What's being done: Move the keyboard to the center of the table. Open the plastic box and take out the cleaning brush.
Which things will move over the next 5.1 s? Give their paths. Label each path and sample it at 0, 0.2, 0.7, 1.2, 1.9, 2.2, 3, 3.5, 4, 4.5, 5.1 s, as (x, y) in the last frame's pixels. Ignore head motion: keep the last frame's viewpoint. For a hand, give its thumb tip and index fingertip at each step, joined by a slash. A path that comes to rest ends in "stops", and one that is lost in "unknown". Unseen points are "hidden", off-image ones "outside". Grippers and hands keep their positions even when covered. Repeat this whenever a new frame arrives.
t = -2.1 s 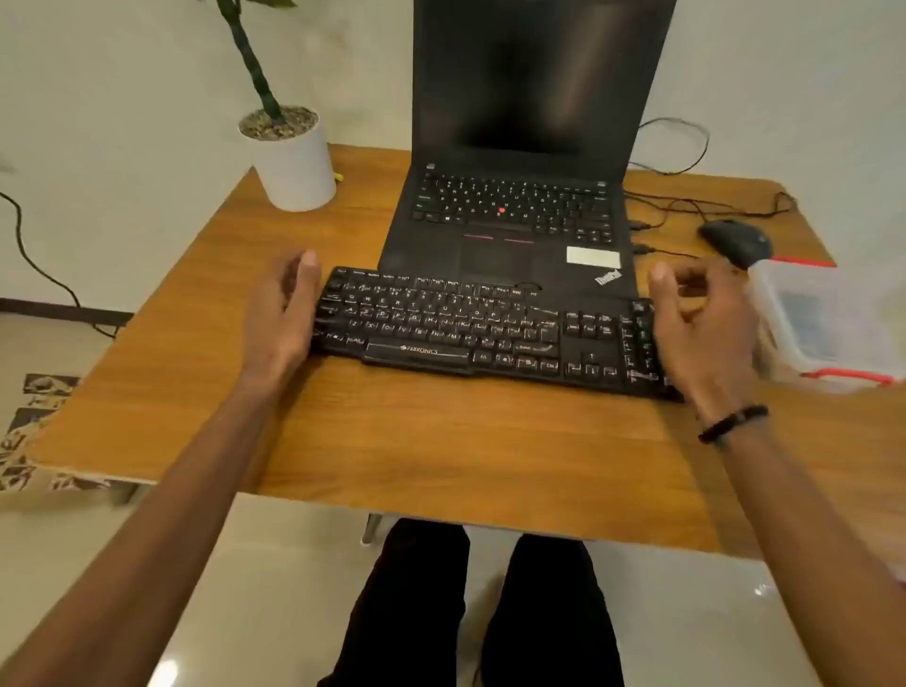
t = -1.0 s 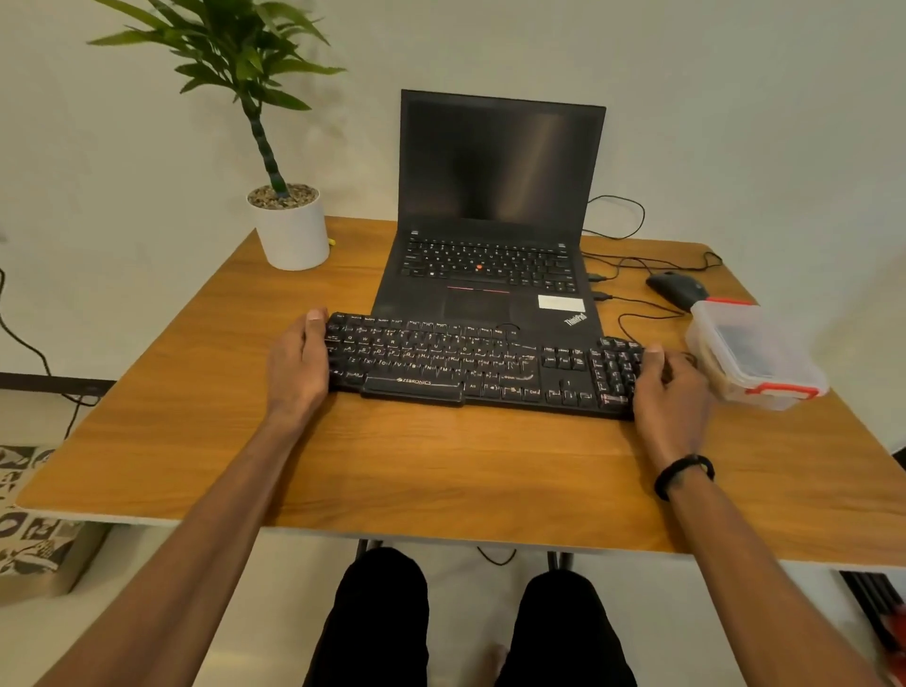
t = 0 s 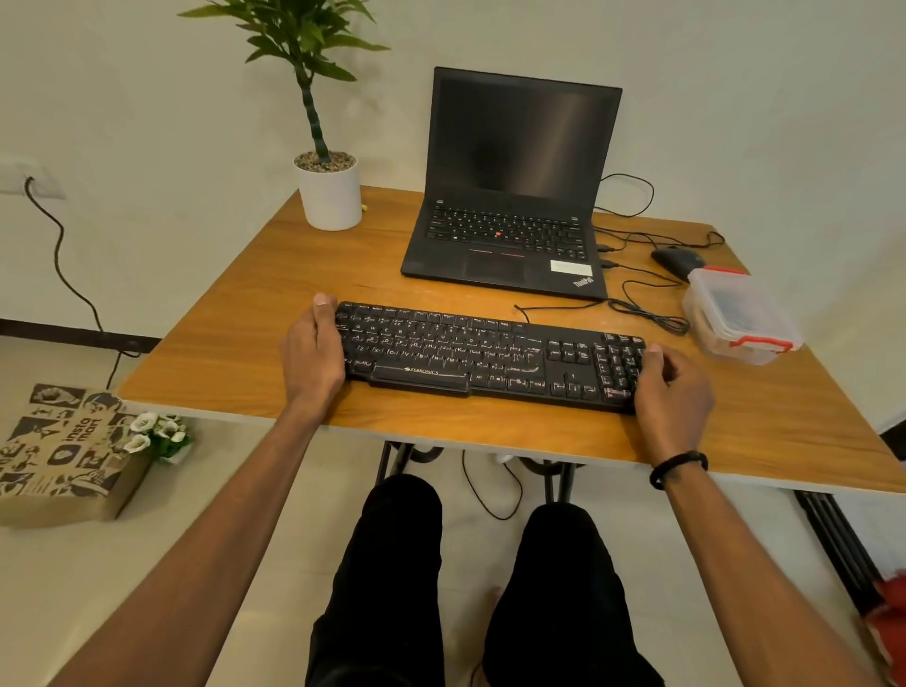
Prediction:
clear plastic box with red latches: (739, 322) (739, 322) (739, 322) (740, 319) (758, 393) (764, 396) (774, 391) stops
clear plastic lid: (746, 307) (746, 307) (746, 307) (748, 304) (766, 378) (771, 382) (779, 377) (796, 365) (783, 262) (746, 312) (733, 319)
left hand: (319, 294)/(340, 303) (313, 304)/(340, 312) (406, 255)/(413, 289) (724, 273)/(706, 258) (742, 318)/(716, 332) (744, 318)/(726, 337) (752, 311)/(730, 334) (757, 300)/(732, 328) (716, 229)/(735, 247) (718, 275)/(698, 313) (724, 317)/(709, 321)
right hand: (658, 344)/(640, 350) (659, 357)/(643, 356) (730, 351)/(705, 364) (766, 320)/(752, 344) (822, 414)/(804, 428) (824, 427)/(805, 437) (845, 414)/(840, 426) (864, 387)/(879, 398) (867, 267)/(872, 256) (819, 291)/(797, 313) (740, 381)/(780, 381)

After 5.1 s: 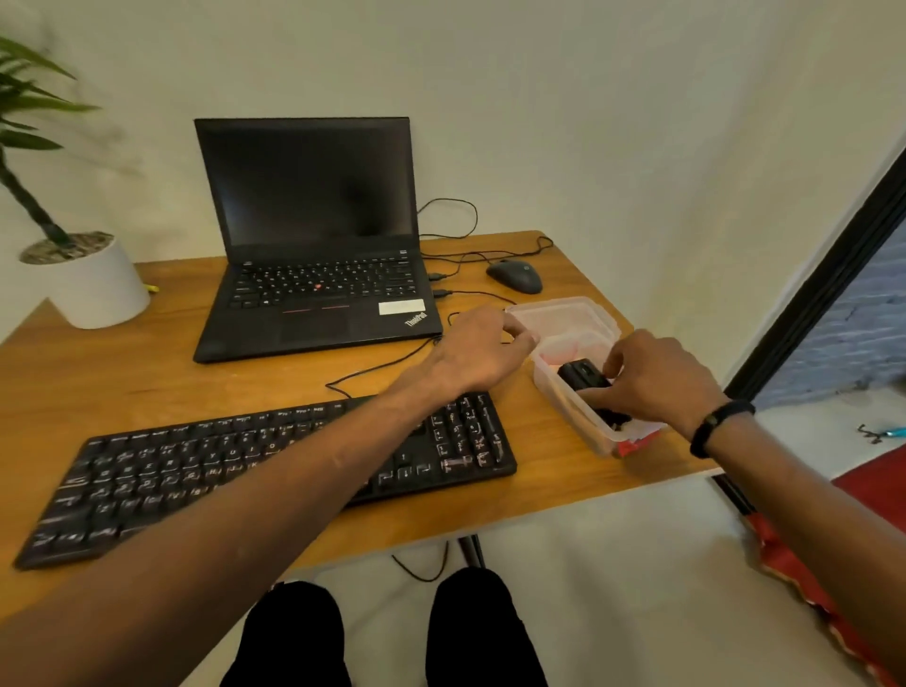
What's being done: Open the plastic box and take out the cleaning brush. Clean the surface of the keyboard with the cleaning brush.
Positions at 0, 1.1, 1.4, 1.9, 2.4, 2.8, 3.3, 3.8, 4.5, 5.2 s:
black cleaning brush: (593, 391) (372, 540) (375, 559) (386, 560) (389, 564) (392, 553) (406, 516) (493, 337) (432, 356) (443, 351)
left hand: (537, 333)/(531, 338) (380, 529)/(372, 480) (360, 533)/(379, 492) (375, 513)/(413, 475) (377, 522)/(416, 483) (369, 508)/(404, 469) (372, 494)/(403, 485) (426, 499)/(395, 443) (428, 492)/(368, 408) (426, 491)/(368, 407)
right hand: (574, 393)/(611, 381) (402, 551)/(398, 492) (395, 562)/(394, 499) (394, 552)/(389, 488) (388, 556)/(389, 491) (396, 533)/(384, 496) (404, 490)/(405, 470) (475, 342)/(521, 300) (417, 356)/(439, 324) (427, 354)/(447, 311)

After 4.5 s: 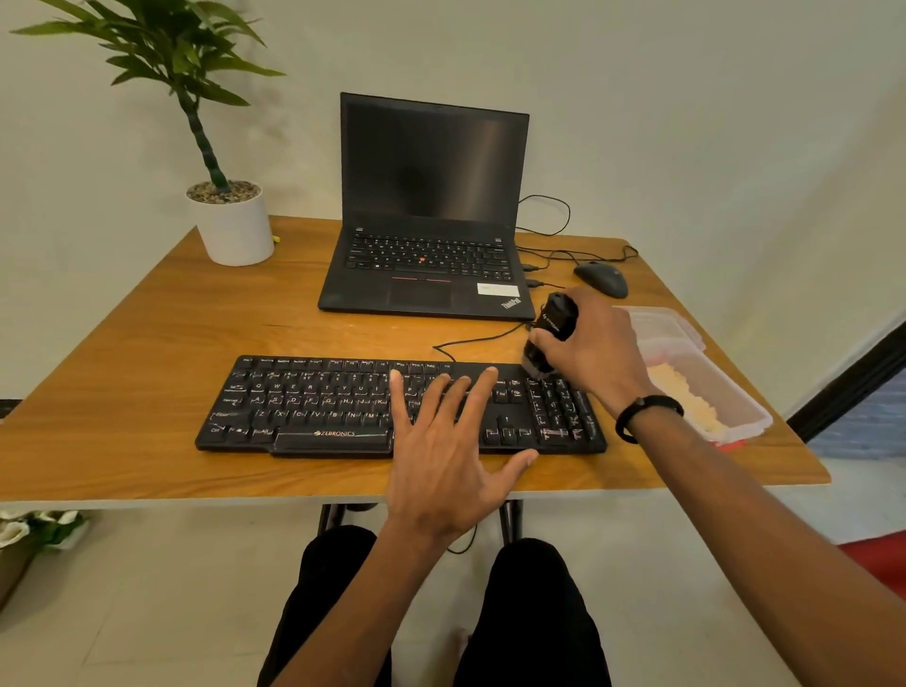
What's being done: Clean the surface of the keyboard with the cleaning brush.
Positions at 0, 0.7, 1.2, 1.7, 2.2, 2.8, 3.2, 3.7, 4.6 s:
black cleaning brush: (549, 334) (560, 331) (547, 337) (582, 337) (603, 379) (577, 344) (598, 405) (564, 339) (561, 342)
right hand: (533, 332)/(554, 308) (542, 332)/(563, 298) (528, 340)/(547, 302) (567, 344)/(594, 284) (578, 379)/(603, 336) (556, 343)/(587, 302) (572, 403)/(591, 359) (544, 338)/(572, 294) (552, 362)/(558, 316)

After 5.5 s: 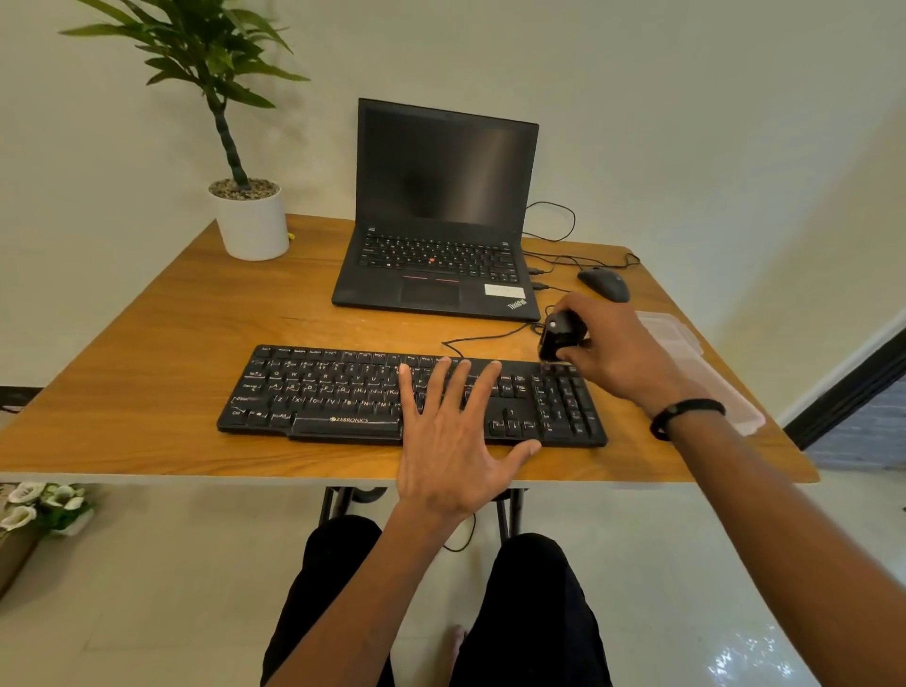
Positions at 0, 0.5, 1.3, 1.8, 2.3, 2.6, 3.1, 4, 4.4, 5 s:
black cleaning brush: (561, 334) (571, 392) (565, 343) (547, 337) (558, 344) (562, 352) (564, 374) (582, 389) (513, 386) (523, 377)
left hand: (542, 437)/(494, 358) (543, 439)/(493, 360) (543, 437)/(492, 362) (543, 438)/(493, 362) (542, 438)/(493, 362) (542, 437)/(493, 361) (541, 437)/(492, 361) (537, 440)/(492, 360) (505, 439)/(456, 358) (502, 439)/(455, 355)
right hand: (559, 358)/(553, 320) (572, 402)/(572, 380) (559, 346)/(563, 320) (538, 335)/(549, 317) (546, 336)/(563, 324) (548, 347)/(567, 335) (553, 362)/(572, 349) (563, 382)/(588, 364) (500, 373)/(522, 368) (506, 370)/(526, 358)

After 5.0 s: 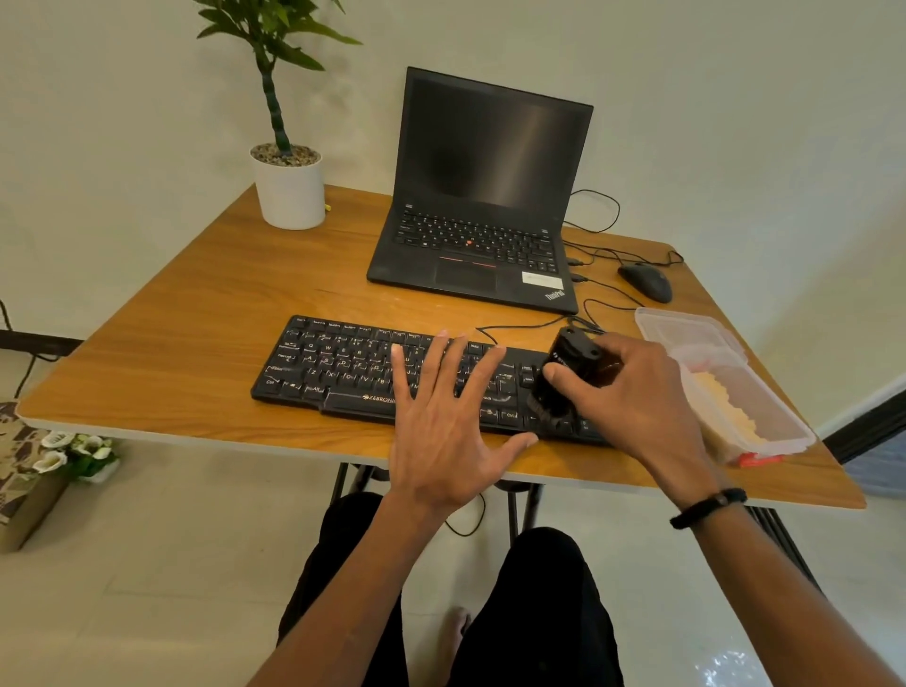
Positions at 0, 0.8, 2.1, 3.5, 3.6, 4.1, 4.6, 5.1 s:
black cleaning brush: (566, 371) (539, 377) (566, 355) (543, 338) (546, 346) (566, 328) (529, 313) (480, 307)
left hand: (538, 433)/(495, 342) (538, 433)/(494, 342) (538, 431)/(494, 343) (538, 430)/(493, 341) (537, 430)/(493, 340) (536, 430)/(492, 342) (538, 426)/(487, 328) (344, 419)/(240, 297)
right hand: (550, 363)/(569, 352) (519, 360)/(536, 349) (558, 337)/(568, 329) (528, 322)/(546, 335) (529, 326)/(551, 344) (552, 312)/(570, 333) (510, 305)/(528, 317) (461, 294)/(481, 301)

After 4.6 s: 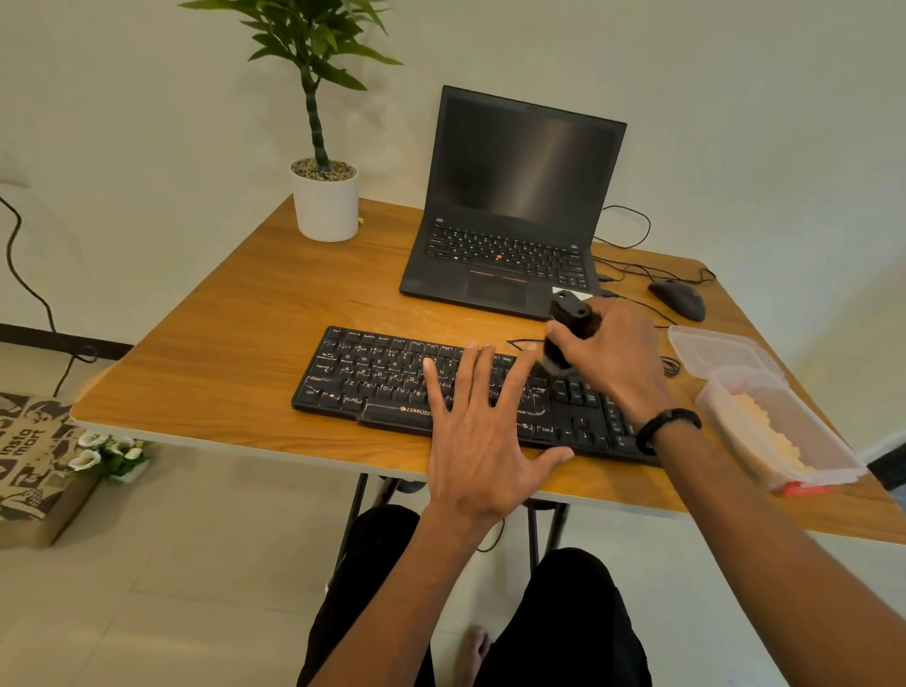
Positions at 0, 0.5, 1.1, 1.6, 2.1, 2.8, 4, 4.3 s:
black cleaning brush: (566, 330) (517, 323) (337, 291) (446, 306) (491, 325) (423, 305) (388, 295) (373, 296)
left hand: (576, 446)/(525, 345) (384, 432)/(286, 309) (377, 421)/(283, 309) stops
right hand: (547, 322)/(565, 334) (499, 310)/(518, 317) (320, 280)/(343, 302) (434, 303)/(445, 291) (474, 324)/(484, 302) (402, 303)/(426, 288) (367, 287)/(392, 286) (355, 286)/(378, 286)

